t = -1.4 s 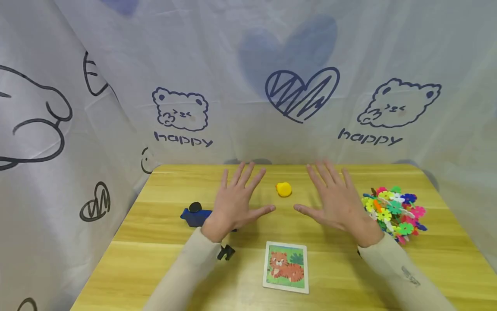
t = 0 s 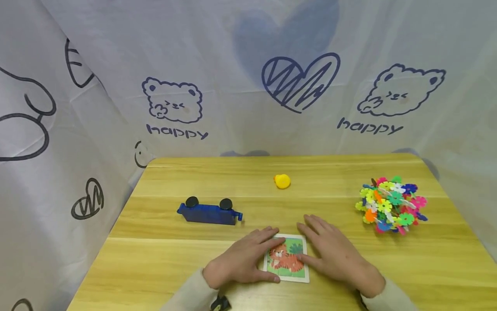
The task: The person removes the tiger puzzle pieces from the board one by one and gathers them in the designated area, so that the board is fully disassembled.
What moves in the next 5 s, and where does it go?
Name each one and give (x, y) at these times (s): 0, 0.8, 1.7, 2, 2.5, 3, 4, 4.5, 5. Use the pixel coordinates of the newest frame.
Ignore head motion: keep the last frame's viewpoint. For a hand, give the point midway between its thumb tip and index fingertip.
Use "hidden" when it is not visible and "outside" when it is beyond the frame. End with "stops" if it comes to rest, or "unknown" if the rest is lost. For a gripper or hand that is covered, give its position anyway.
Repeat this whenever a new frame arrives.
white square tiger puzzle board: (287, 257) (283, 246) (282, 246) (282, 246) (283, 246) (283, 246) (280, 246) stops
right hand: (293, 235) (290, 237) (291, 236) (291, 239) (286, 228) (285, 229) stops

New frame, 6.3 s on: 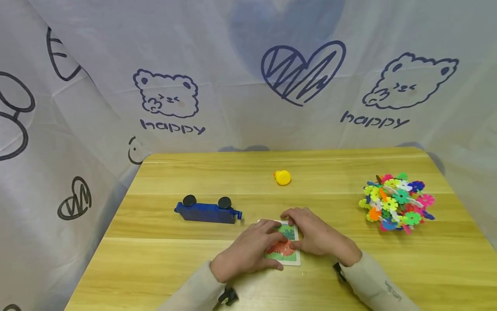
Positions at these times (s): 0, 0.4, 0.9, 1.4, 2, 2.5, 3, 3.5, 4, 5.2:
green corner puzzle piece with dark leaves: (289, 232) (289, 232) (289, 229) (293, 225) (304, 229) stops
right hand: (282, 228) (281, 228) (281, 227) (289, 214) (299, 215) (300, 226) (300, 225) (297, 223) (287, 232) (289, 238)

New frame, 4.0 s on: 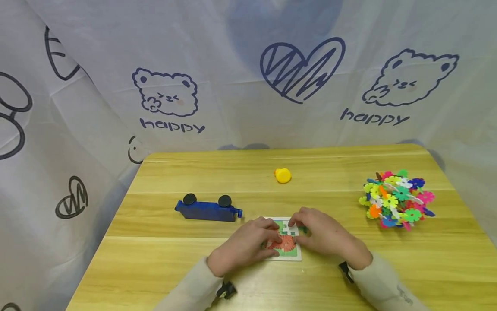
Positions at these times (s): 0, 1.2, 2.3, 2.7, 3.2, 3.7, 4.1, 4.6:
orange and green puzzle piece with tiger tail: (290, 239) (291, 239) (318, 224) stops
right hand: (287, 230) (289, 236) (315, 216) (317, 217) (318, 225) (313, 222) (299, 231) (285, 244)

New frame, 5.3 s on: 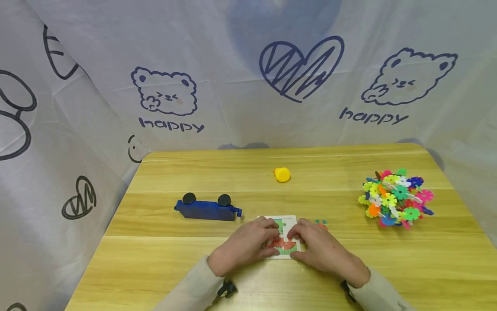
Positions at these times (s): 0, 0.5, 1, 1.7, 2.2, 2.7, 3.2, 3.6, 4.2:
orange and green corner puzzle piece: (290, 247) (290, 247) (297, 241) (336, 224) stops
right hand: (286, 244) (286, 242) (293, 231) (330, 216) (330, 214) (327, 217) (326, 222) (316, 220) (298, 221)

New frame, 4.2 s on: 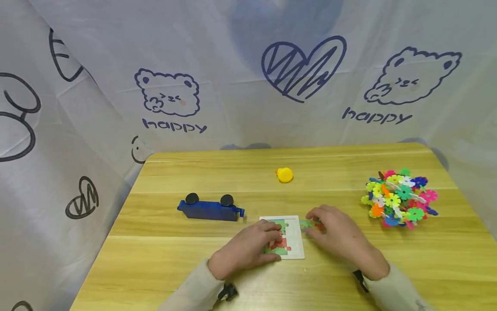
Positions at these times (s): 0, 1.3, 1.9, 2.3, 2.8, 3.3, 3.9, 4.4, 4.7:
light green edge puzzle piece: (281, 224) (281, 224) (281, 224) (281, 224) (281, 224) (280, 224) (279, 219) (294, 217) (305, 225)
right hand: (301, 221) (280, 223) (279, 225) (279, 225) (280, 224) (280, 223) (281, 216) (293, 214) (304, 222)

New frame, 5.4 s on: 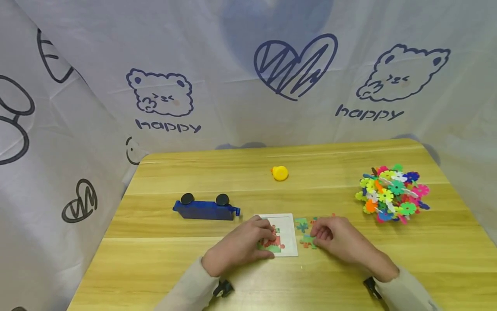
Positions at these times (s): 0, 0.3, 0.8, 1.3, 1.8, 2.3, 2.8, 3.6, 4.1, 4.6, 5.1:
orange tiger body puzzle piece: (276, 236) (276, 236) (276, 236) (276, 236) (276, 236) (276, 236) (273, 234) (274, 233) (295, 224) (325, 222) (333, 227)
right hand: (307, 237) (304, 236) (303, 239) (294, 235) (280, 230) (272, 231) (272, 232) (274, 223) (290, 214) (319, 213) (326, 219)

